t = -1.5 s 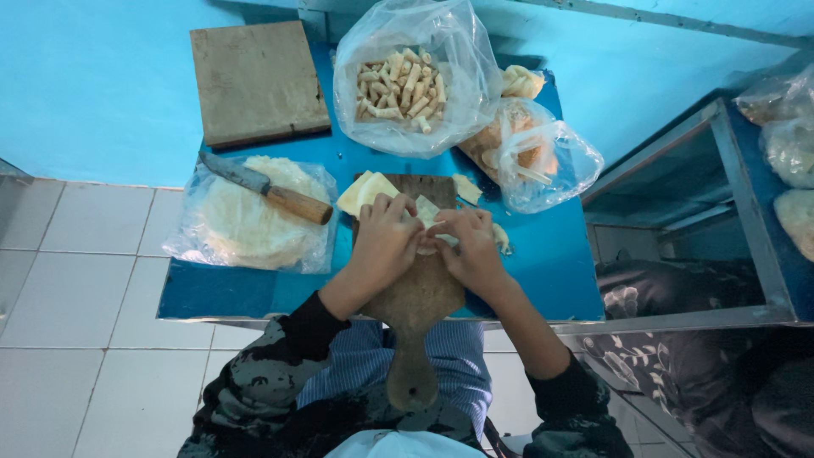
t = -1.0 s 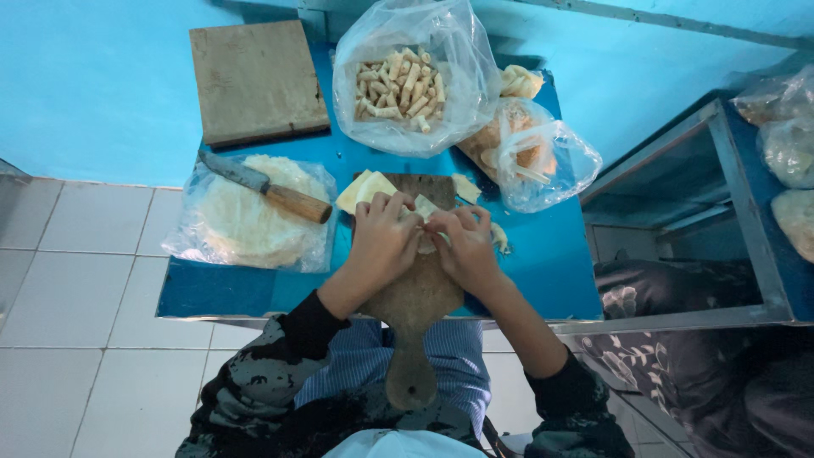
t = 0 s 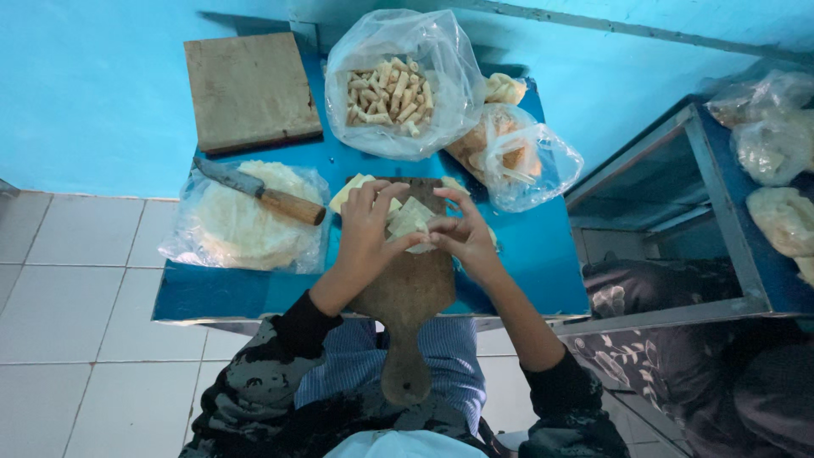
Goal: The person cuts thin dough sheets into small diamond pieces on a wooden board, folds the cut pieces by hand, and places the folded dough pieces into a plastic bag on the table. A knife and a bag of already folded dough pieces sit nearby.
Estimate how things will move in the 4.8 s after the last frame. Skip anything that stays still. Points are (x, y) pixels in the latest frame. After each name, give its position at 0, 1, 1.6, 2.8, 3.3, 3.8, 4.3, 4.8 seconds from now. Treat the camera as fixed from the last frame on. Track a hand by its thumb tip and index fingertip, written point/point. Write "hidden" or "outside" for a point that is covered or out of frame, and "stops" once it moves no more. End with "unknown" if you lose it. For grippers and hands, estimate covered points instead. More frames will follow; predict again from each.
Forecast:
white plastic spoon: (511, 176) hidden (515, 165) (516, 157) (519, 162) (545, 177) (442, 224) (436, 234)
left hand: (425, 238)/(403, 186) (401, 215)/(394, 189) (407, 221)/(403, 203) (397, 244)/(396, 238) (397, 248)/(402, 225) (396, 246)/(393, 227) (396, 242)/(392, 227) (397, 249)/(393, 236)
right hand: (430, 237)/(438, 192) (520, 173)/(534, 163) (509, 166)/(534, 157) (510, 161)/(531, 156) (541, 159)/(564, 159) (577, 175)/(602, 176) (472, 216)/(489, 213) (472, 239)/(488, 247)

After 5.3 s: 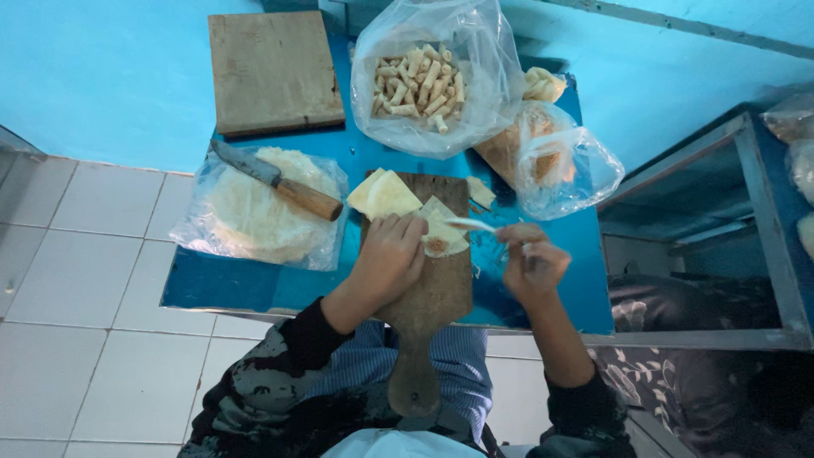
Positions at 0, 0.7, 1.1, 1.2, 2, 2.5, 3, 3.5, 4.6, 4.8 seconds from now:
white plastic spoon: (473, 224) (516, 195) (541, 178) stops
left hand: (421, 246)/(422, 233) (434, 248)/(432, 241) (436, 250)/(433, 243) (438, 249)/(434, 242) (441, 251)/(442, 238) (443, 256)/(437, 248) (438, 253)/(439, 243) (438, 248)/(437, 241) (431, 237)/(431, 229) (431, 236)/(431, 228)
right hand: (512, 237)/(531, 246) (539, 200)/(565, 182) (465, 243)/(476, 219) (466, 244)/(475, 218) (459, 244)/(473, 211) (457, 264)/(460, 243) (454, 260)/(460, 236) (454, 242)/(456, 208) (452, 234)/(449, 202) (450, 233)/(446, 201)

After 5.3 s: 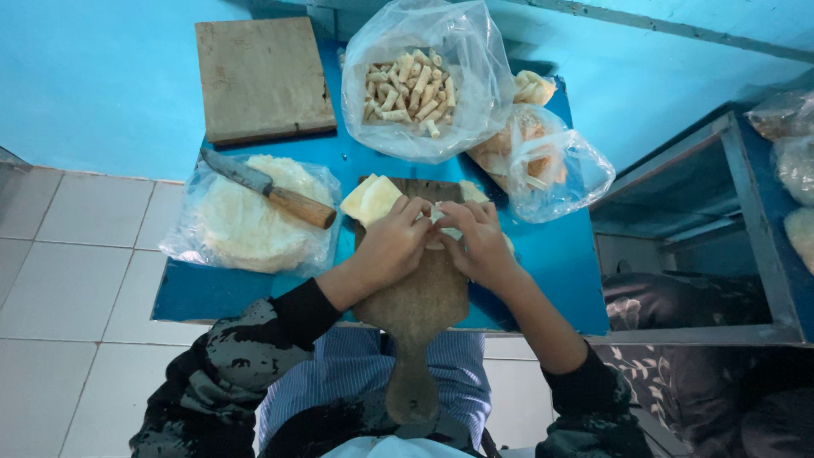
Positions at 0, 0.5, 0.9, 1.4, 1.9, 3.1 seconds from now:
left hand: (428, 238)/(430, 227) (422, 228)/(428, 210) (419, 224)/(425, 191) (437, 228)/(421, 179) (427, 218)/(415, 180) (428, 224)/(421, 194)
right hand: (442, 235)/(440, 205) (441, 237)/(438, 212) (440, 215)/(440, 193) (445, 234)/(448, 178) (536, 156)/(558, 119) (547, 167)/(582, 164)

